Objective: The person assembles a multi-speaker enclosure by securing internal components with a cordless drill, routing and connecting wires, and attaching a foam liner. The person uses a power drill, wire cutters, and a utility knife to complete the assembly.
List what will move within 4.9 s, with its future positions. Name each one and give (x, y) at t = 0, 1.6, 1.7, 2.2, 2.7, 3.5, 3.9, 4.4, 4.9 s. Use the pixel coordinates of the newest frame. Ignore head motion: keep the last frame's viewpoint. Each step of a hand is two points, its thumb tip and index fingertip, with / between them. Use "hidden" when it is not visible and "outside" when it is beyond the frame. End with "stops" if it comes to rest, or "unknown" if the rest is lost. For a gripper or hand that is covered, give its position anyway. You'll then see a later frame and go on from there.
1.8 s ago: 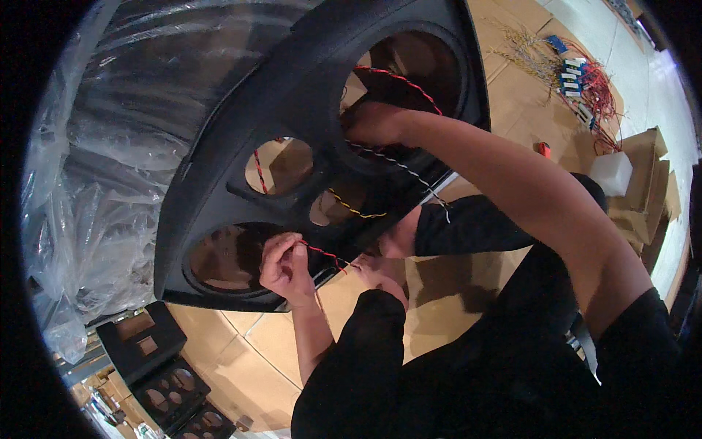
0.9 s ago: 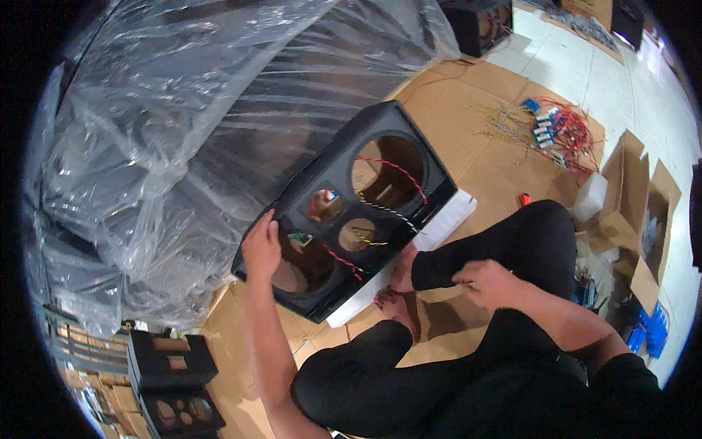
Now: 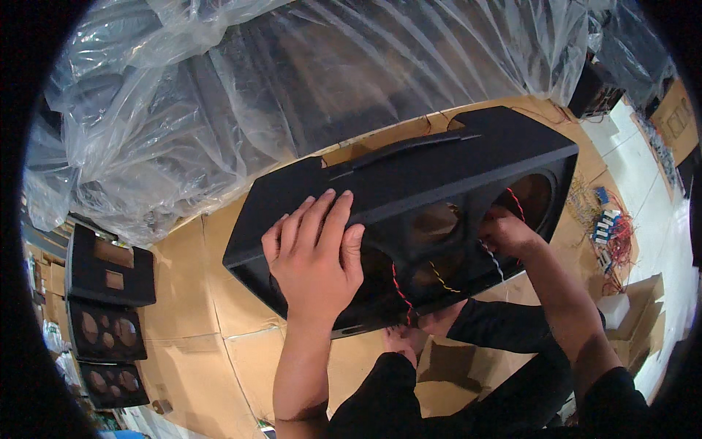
black speaker enclosure with handle and wires: (406, 214) (430, 210) (429, 211) (426, 209) (430, 211) (437, 214) (432, 227) (426, 240) (450, 270)
white and black twisted wire: (493, 258) (418, 235) (418, 235) (438, 211) (427, 241) (410, 234) stops
right hand: (477, 237)/(473, 232) (477, 229)/(477, 217) (477, 228)/(480, 212) (459, 253)/(460, 229) (436, 252)/(431, 236) (459, 385)/(450, 376) (471, 398)/(472, 390) outside outside

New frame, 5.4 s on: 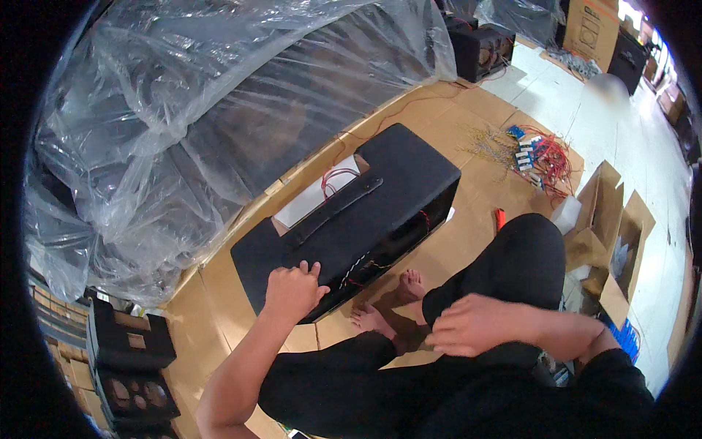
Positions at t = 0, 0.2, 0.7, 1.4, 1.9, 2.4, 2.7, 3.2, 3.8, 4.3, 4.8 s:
black speaker enclosure with handle and wires: (349, 222) (353, 218) (355, 209) (369, 210) (362, 242) (360, 202) (464, 194) (593, 219) (632, 226) (611, 155) (574, 88)
left hand: (326, 292)/(316, 267) (326, 287)/(314, 265) (256, 249)/(249, 237) (214, 247)/(219, 248) outside outside (133, 346)/(140, 346) (174, 152)/(182, 156) (295, 83)/(295, 95) (421, 23)/(418, 31) outside
right hand: (442, 351)/(435, 341) (411, 282)/(404, 272) (342, 232)/(328, 207) (325, 256)/(331, 248) (358, 282)/(358, 280) (345, 244)/(376, 238) (457, 221)/(502, 224) (604, 240)/(615, 287) (643, 250)/(635, 282) (618, 144)/(621, 186) (570, 69)/(566, 84)

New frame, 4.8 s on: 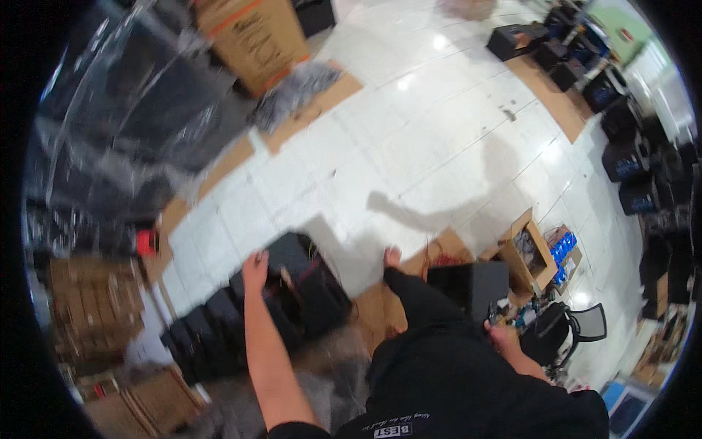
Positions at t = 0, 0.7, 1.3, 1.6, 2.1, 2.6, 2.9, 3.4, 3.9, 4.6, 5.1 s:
black speaker enclosure with handle and wires: (472, 299) (489, 183) (506, 120) (520, 91) (524, 66) (532, 60) stops
left hand: (266, 254)/(262, 253) (304, 102)/(303, 103) (381, 50)/(377, 53) (385, 21)/(385, 23) outside outside outside outside outside outside (494, 2)/(492, 6)
right hand: (485, 325)/(490, 331) (494, 208)/(494, 220) (506, 123)/(504, 130) (519, 88)/(517, 95) (529, 64)/(529, 71) (530, 55)/(529, 60) (532, 54)/(531, 58) (534, 54)/(533, 58) (534, 52)/(532, 56) (501, 40)/(499, 42) (487, 39)/(483, 41)

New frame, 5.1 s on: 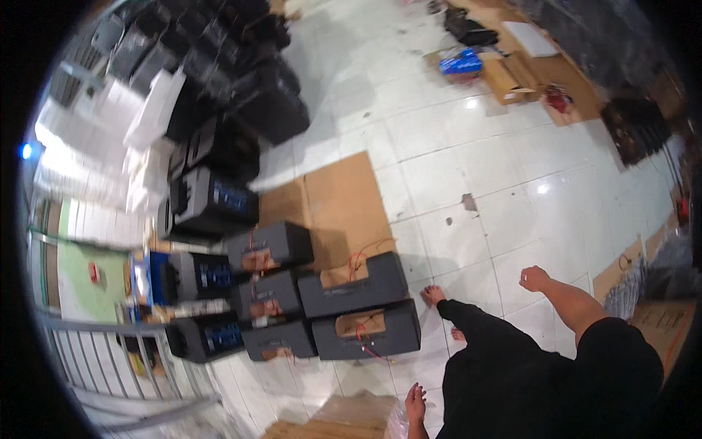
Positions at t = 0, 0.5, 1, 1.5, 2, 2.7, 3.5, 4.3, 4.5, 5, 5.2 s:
left hand: (418, 388)/(416, 384) (446, 372)/(447, 366) (498, 266)/(495, 265) (549, 191)/(542, 197) (577, 92)/(574, 95) (580, 76)/(575, 81) (566, 53)/(566, 57) outside outside outside outside
right hand: (519, 283)/(524, 282) (558, 317)/(561, 314) (615, 271)/(615, 272) (625, 261)/(625, 268) (631, 231)/(631, 235) (642, 122)/(641, 123) (587, 32)/(587, 34) outside outside outside outside

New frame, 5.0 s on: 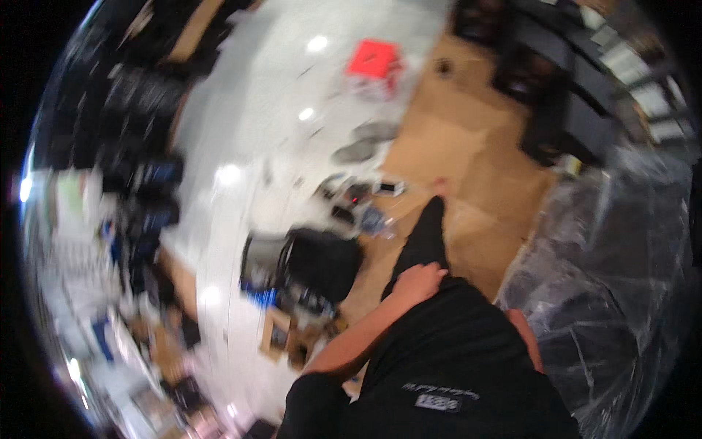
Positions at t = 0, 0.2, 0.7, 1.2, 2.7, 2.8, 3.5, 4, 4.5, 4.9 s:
empty black speaker enclosure: (565, 130) (565, 130) (565, 130) (558, 132) (515, 117) (512, 125) (458, 315) (451, 351) (453, 343) (435, 356)
left hand: (445, 270)/(434, 272) (464, 238)/(452, 239) (474, 158)/(460, 163) (507, 88)/(500, 94) (509, 64)/(493, 70) (510, 69)/(494, 74) (497, 268)/(485, 266) (503, 320)/(494, 317) (503, 330)/(497, 319) (487, 361)/(492, 345)
right hand: (499, 318)/(499, 319) (505, 300)/(508, 302) (575, 163)/(576, 169) (585, 132)/(594, 148) (550, 144)/(532, 151) (545, 152)/(528, 157) (455, 341)/(448, 335) (436, 375)/(433, 365) (428, 355)/(432, 346) (414, 350)/(421, 337)

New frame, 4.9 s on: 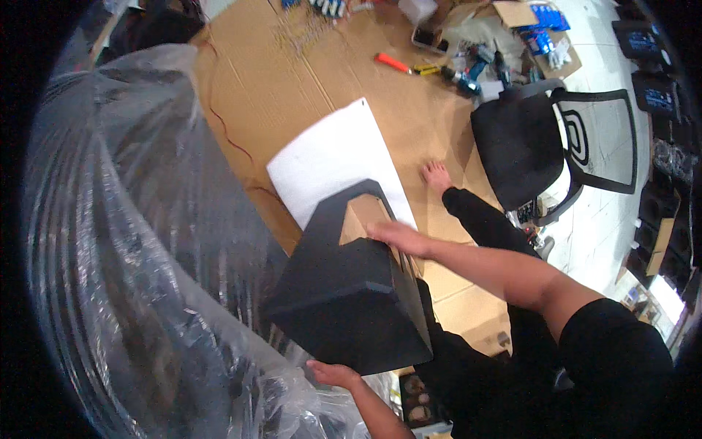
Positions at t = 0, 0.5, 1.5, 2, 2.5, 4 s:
empty black speaker enclosure: (351, 280) (346, 286) (357, 215) (350, 214) stops
left hand: (308, 363)/(318, 353) (320, 365)/(311, 366) (378, 274)/(381, 258) (370, 306)/(380, 291) (427, 330)/(416, 330) (416, 257)/(412, 259)
right hand: (371, 223)/(374, 230) (375, 181)/(377, 195) (269, 194)/(263, 157) (299, 180)/(298, 143) (383, 209)/(358, 175) (515, 75)/(518, 70)

